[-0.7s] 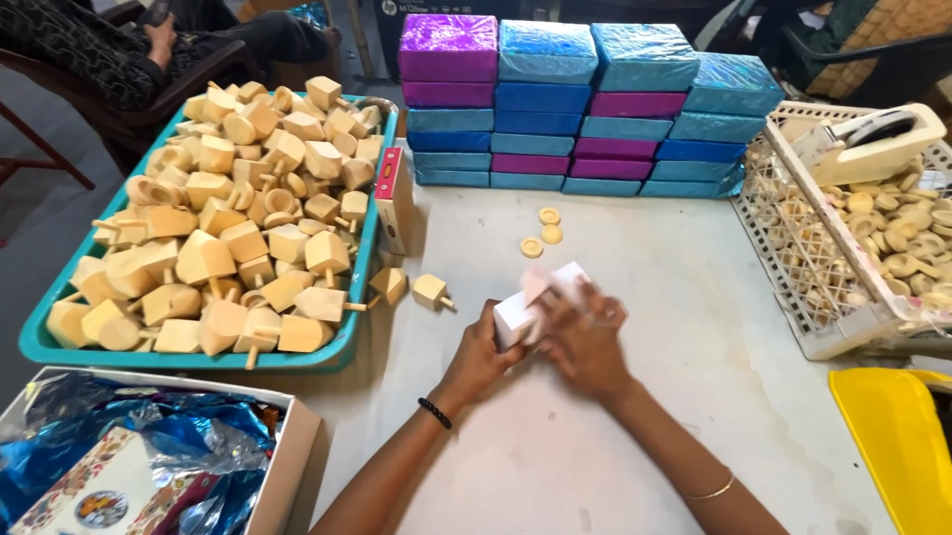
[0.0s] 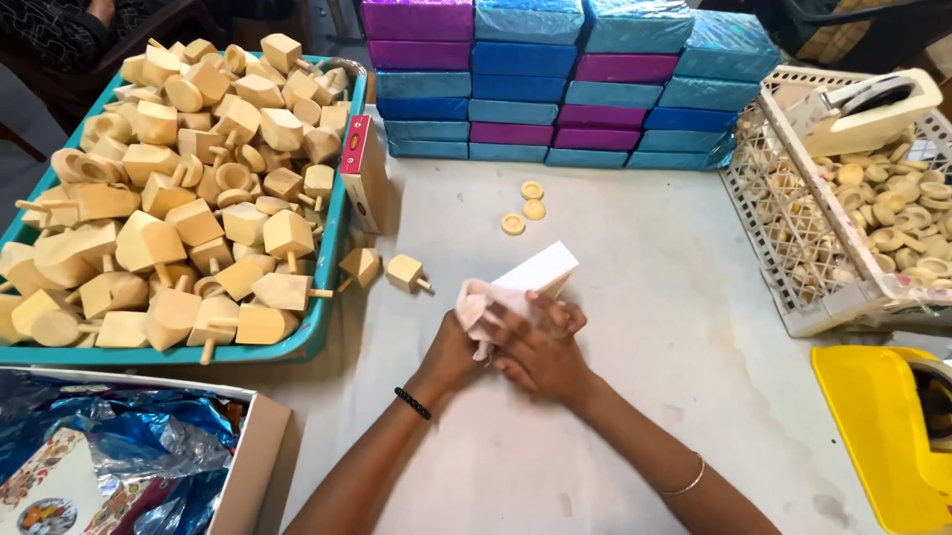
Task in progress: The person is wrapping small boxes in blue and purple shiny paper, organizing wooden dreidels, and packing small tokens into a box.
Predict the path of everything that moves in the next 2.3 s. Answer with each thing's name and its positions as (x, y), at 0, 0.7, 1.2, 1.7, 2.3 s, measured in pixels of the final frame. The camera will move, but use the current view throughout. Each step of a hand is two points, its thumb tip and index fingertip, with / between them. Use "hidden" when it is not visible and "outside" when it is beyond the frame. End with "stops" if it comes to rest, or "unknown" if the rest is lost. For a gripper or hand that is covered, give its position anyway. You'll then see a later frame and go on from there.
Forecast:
pale pink cloth: (480, 311) (534, 270) (487, 309) (483, 310) (473, 315)
left hand: (500, 333)/(492, 301) (509, 338)/(489, 299) (503, 339)/(494, 304) (503, 343)/(481, 291) (506, 347)/(501, 321)
right hand: (498, 356)/(487, 321) (531, 313)/(527, 274) (502, 351)/(494, 308) (507, 339)/(500, 300) (500, 345)/(493, 308)

